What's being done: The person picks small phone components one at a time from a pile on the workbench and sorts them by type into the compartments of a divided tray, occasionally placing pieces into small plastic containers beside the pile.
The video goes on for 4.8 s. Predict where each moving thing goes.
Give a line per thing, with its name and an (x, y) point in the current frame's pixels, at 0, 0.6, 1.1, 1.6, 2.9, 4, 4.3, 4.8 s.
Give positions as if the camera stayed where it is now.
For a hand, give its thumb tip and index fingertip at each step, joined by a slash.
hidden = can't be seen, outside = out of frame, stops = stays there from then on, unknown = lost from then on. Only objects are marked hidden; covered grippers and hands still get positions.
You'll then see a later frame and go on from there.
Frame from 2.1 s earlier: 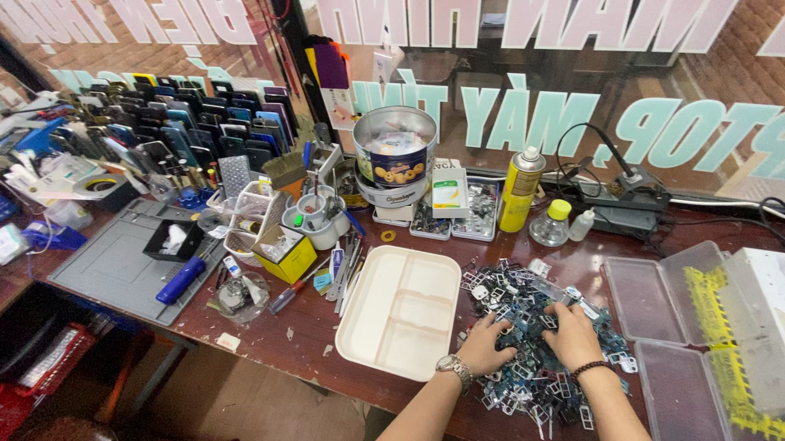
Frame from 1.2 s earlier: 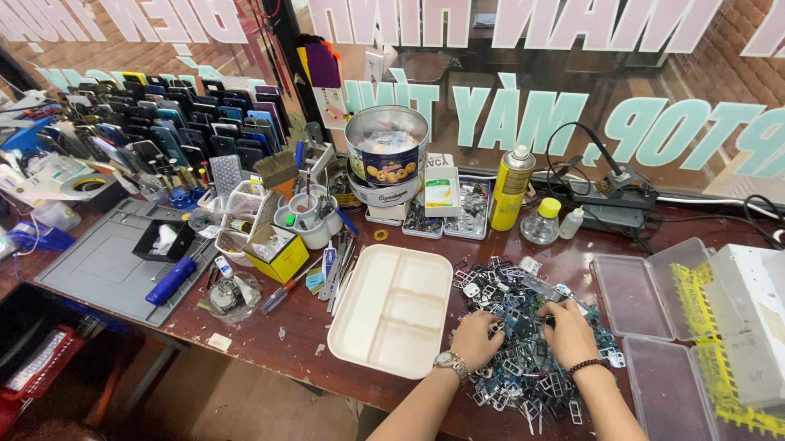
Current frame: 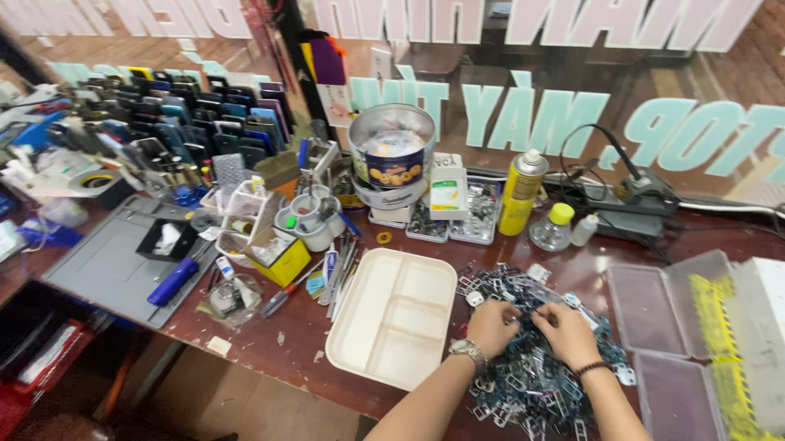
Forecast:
red SIM tray: hidden (505, 320) (441, 302) hidden hidden (426, 297) stops
left hand: (519, 324)/(518, 315) (511, 318)/(513, 312) (456, 304)/(454, 302) (411, 307)/(411, 297) (432, 286)/(432, 280) (397, 308)/(398, 305) (435, 308)/(431, 301) (496, 335)/(495, 326)
right hand: (534, 317)/(540, 316) (542, 315)/(531, 314) (518, 325)/(522, 316) (514, 325)/(517, 319) (525, 323)/(524, 318) (513, 318)/(510, 316) (517, 326)/(525, 326) (512, 334)/(522, 331)

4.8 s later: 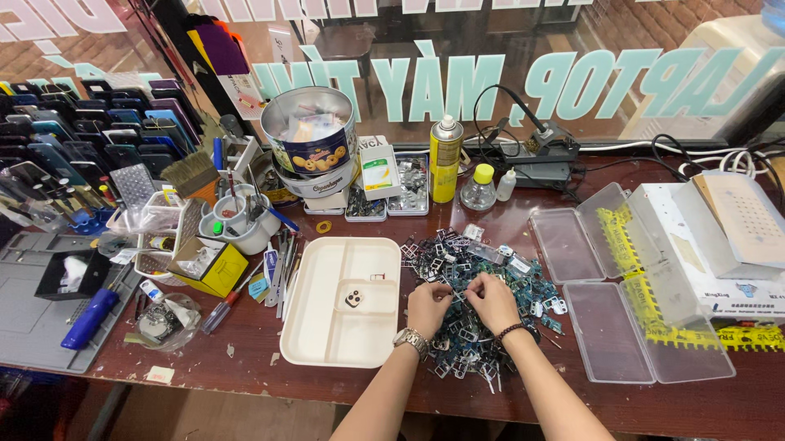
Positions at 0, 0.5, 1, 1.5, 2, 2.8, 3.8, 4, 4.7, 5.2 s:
light teal SIM tray: (457, 295) (452, 292) (410, 276) (370, 261) stops
white SIM tray: hidden hidden hidden hidden (397, 308) hidden (374, 340) stops
dark grey SIM tray: hidden hidden hidden hidden (407, 300) (388, 259) stops
rose gold camera lens cover: (442, 297) (442, 297) (442, 297) (442, 297) hidden hidden (436, 297) (435, 296) (355, 290) (353, 291)
left hand: (450, 298)/(449, 290) (449, 295)/(447, 290) (387, 267)/(385, 259) (426, 284)/(424, 286) (393, 301)/(394, 300) (376, 335)/(380, 331) (437, 303)/(434, 295) (438, 298)/(432, 289) (355, 286)/(350, 284) (415, 292)/(411, 292)
right hand: (465, 294)/(473, 289) (458, 296)/(459, 289) (453, 285)/(452, 268) (459, 272)/(458, 270) (417, 294)/(413, 300) (413, 266)/(412, 260) (447, 302)/(445, 293) (446, 302)/(446, 295) (439, 287)/(440, 283) (424, 309)/(427, 301)

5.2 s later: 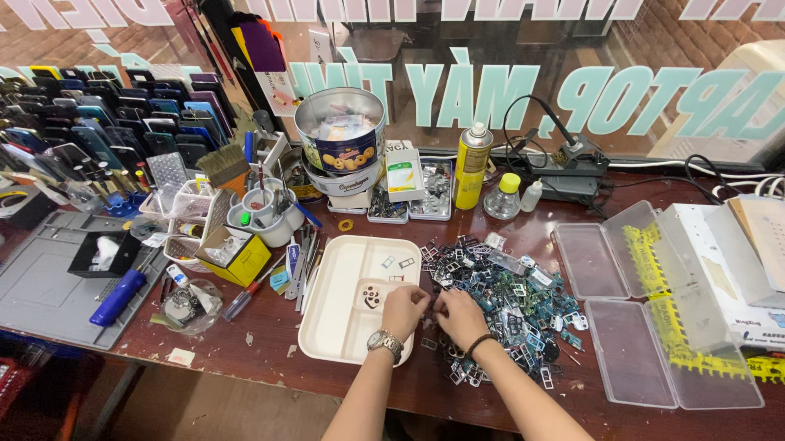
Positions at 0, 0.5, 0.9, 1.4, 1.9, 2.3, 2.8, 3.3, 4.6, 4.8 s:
dark green camera lens cover: (428, 300) (392, 285) (376, 296) hidden hidden hidden (378, 304) stops
small silver SIM tray: hidden hidden hidden (419, 288) (401, 276) (398, 262) (397, 256) stops
black dual SIM tray: hidden hidden hidden hidden hidden hidden hidden (446, 290) (397, 327) (389, 333)
left hand: (429, 297)/(424, 297) (386, 289)/(385, 283) (368, 293)/(370, 290) (416, 289)/(417, 289) (400, 275)/(399, 275) (413, 266)/(408, 253) (456, 311)/(449, 291) (441, 287)/(440, 285) (435, 308)/(433, 300) (455, 316)/(446, 307)
right hand: (436, 315)/(440, 307) (426, 301)/(426, 295) (427, 317)/(431, 313) (423, 288)/(422, 287) (436, 290)/(433, 288) (452, 282)/(449, 280) (482, 298)/(481, 289) (470, 305)/(466, 297) (471, 294)/(477, 281) (482, 301)/(493, 284)

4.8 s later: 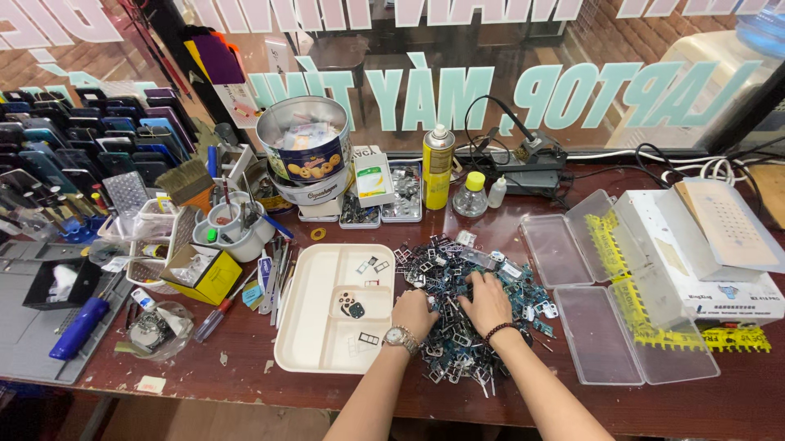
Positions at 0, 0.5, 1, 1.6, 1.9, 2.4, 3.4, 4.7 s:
teal circuit board pieces: hidden (422, 300) (411, 282) (317, 298) (318, 296) (316, 296) stops
left hand: (437, 315)/(427, 307) (424, 308)/(420, 301) (413, 289)/(411, 283) (319, 297)/(309, 301) (315, 305)/(309, 298) (333, 289)/(329, 279) (438, 320)/(431, 319) (369, 291)/(368, 295)
right hand: (461, 298)/(470, 281) (453, 291)/(453, 283) (422, 287)/(416, 274) (420, 292)/(414, 284) (424, 291)/(418, 283) (458, 273)/(454, 267) (453, 301)/(460, 297) (437, 288)/(432, 277)

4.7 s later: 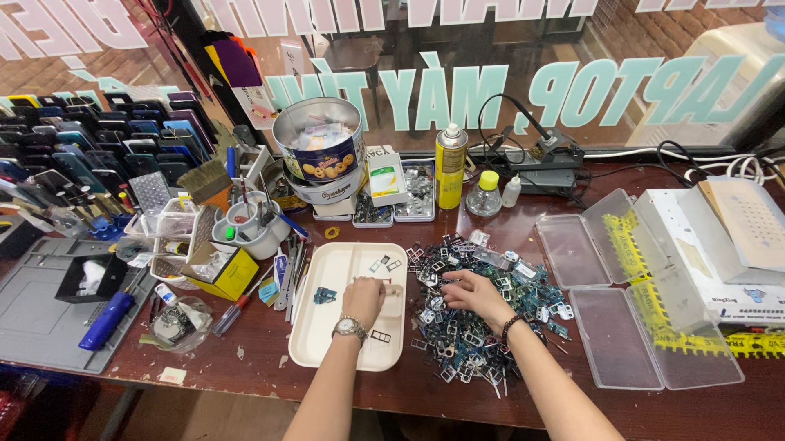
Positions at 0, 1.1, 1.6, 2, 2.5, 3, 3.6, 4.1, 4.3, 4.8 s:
slim black SIM tray: hidden hidden (429, 291) (410, 280) (379, 267) stops
silver dual SIM tray: hidden hidden hidden hidden (428, 294) (386, 322) (385, 332) (384, 341) stops
black camera lens cover: hidden hidden hidden hidden hidden hidden hidden (426, 284) (388, 284) (379, 290)
left hand: (381, 290)/(381, 294) (434, 314)/(432, 303) (428, 294)/(429, 291) (413, 284)/(412, 278) (428, 293)/(429, 291) (389, 321)/(389, 319) (419, 303)/(421, 301) (428, 289)/(428, 286) (382, 286)/(383, 281) (395, 287)/(391, 280)
right hand: (449, 288)/(445, 277) (454, 313)/(451, 296) (450, 322)/(449, 310) (452, 321)/(447, 313) (449, 314)/(449, 311) (443, 291)/(441, 287) (438, 315)/(442, 299) (436, 285)/(434, 283) (438, 281)/(435, 276) (490, 280)/(495, 272)

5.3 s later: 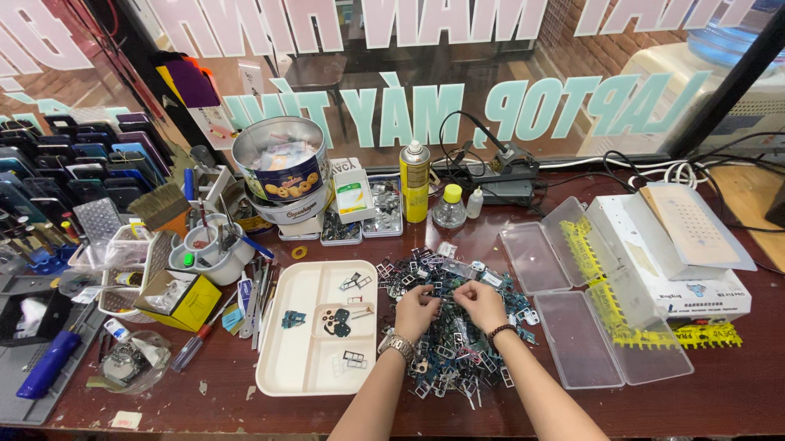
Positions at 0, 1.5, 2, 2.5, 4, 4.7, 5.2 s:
dark metal SIM tray: hidden (445, 293) (415, 297) (343, 276) stops
small blue-grey circuit board: hidden (442, 298) (415, 302) hidden (303, 284) (307, 311) (298, 310)
left hand: (439, 299)/(434, 288) (424, 295)/(436, 287) (411, 297)/(412, 290) (360, 278)/(344, 269) (302, 290)/(291, 281) (302, 314)/(302, 306) (398, 299)/(398, 296)
right hand: (452, 295)/(455, 292) (458, 292)/(452, 289) (422, 297)/(419, 294) (431, 285)/(429, 283) (438, 301)/(437, 292) (432, 300)/(432, 293) (459, 308)/(461, 304)

